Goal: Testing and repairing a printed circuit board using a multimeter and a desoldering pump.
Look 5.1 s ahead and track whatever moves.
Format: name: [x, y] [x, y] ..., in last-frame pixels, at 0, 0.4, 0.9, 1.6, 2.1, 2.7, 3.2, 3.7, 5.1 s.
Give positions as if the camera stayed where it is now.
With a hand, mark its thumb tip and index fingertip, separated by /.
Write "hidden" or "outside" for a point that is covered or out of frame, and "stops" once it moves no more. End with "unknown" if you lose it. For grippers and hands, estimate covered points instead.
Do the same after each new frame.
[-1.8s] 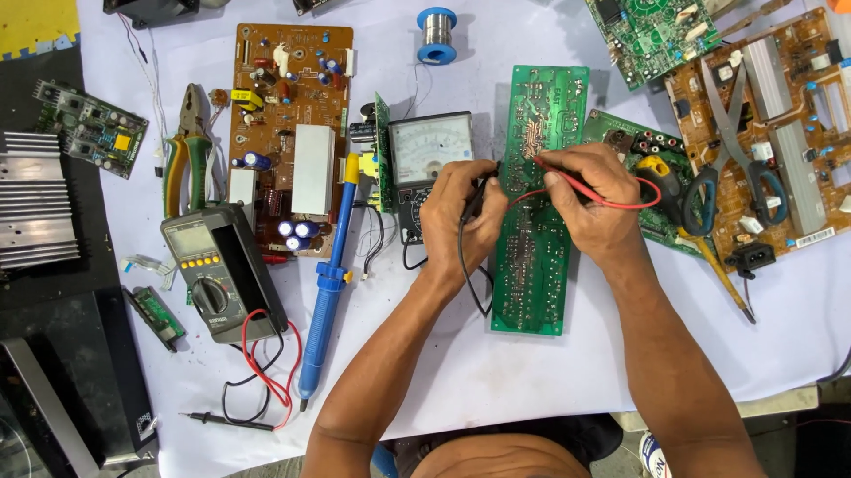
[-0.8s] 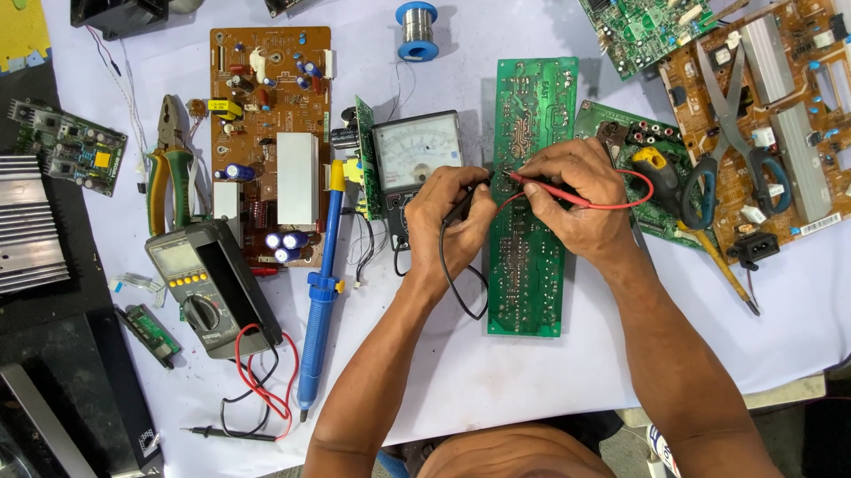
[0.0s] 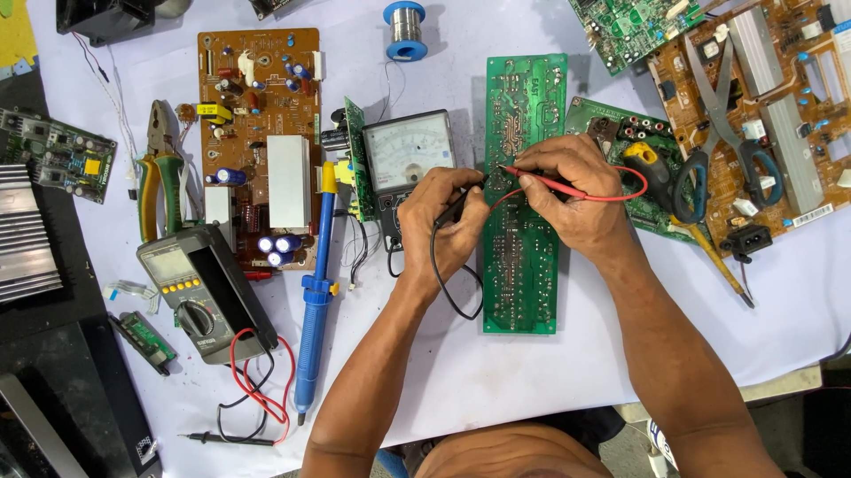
red multimeter probe: [548, 183] [546, 181] [543, 184] [543, 186] [532, 198] [539, 187] [540, 181] [543, 183] [550, 186]
right hand: [521, 172]/[518, 160] [520, 171]/[517, 157] [511, 176]/[509, 164] [517, 175]/[514, 162] [499, 191]/[493, 177] [512, 176]/[512, 158] [514, 170]/[515, 155] [515, 174]/[515, 157] [521, 177]/[518, 169]

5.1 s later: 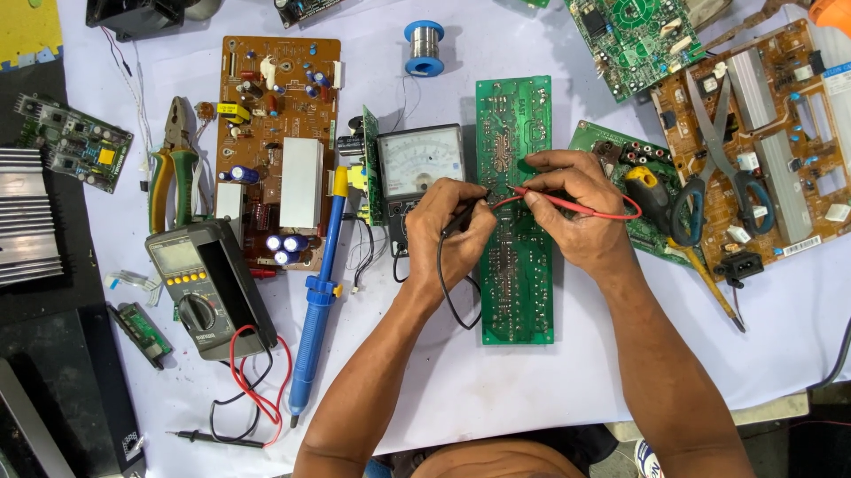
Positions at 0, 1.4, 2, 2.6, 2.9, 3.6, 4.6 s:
red multimeter probe: [556, 200] [606, 337] [543, 170] [544, 168] [546, 172] [551, 167] [556, 169]
black multimeter probe: [461, 216] [462, 208] [465, 176] [462, 178] [462, 181] stops
left hand: [479, 200]/[483, 190] [479, 189]/[483, 179] [481, 157]/[481, 145] [478, 161]/[480, 148] [481, 166]/[483, 152] stops
right hand: [528, 191]/[526, 183] [578, 387]/[552, 374] [522, 152]/[523, 148] [515, 154]/[517, 147] [521, 154]/[523, 149] [529, 151]/[534, 149] [528, 153]/[531, 152]

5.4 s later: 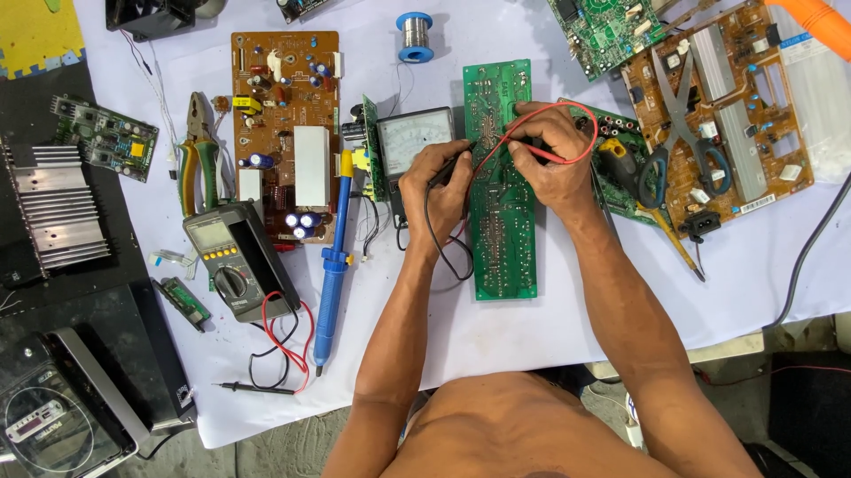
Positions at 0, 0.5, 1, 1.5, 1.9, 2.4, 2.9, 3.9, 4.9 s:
red multimeter probe: [535, 149] [501, 222] [515, 297] [521, 268] stops
black multimeter probe: [445, 169] [460, 217] [424, 283] [411, 278] [402, 274] stops
long metal tweezers: [604, 203] [604, 203] [604, 203] [578, 218] [580, 183] [564, 238] [550, 203] [562, 173] [541, 175]
left hand: [462, 151]/[465, 139] [475, 201]/[494, 164] [456, 273]/[474, 266] [435, 265]/[449, 238] [491, 242]/[477, 220] [489, 228]/[468, 201] stops
right hand: [506, 139]/[511, 137] [485, 209]/[488, 202] [520, 329]/[535, 337] [595, 241]/[608, 233] [583, 190]/[575, 165] [508, 186]/[511, 171] [484, 171]/[491, 159] [488, 165]/[491, 158] [489, 147]/[495, 140]

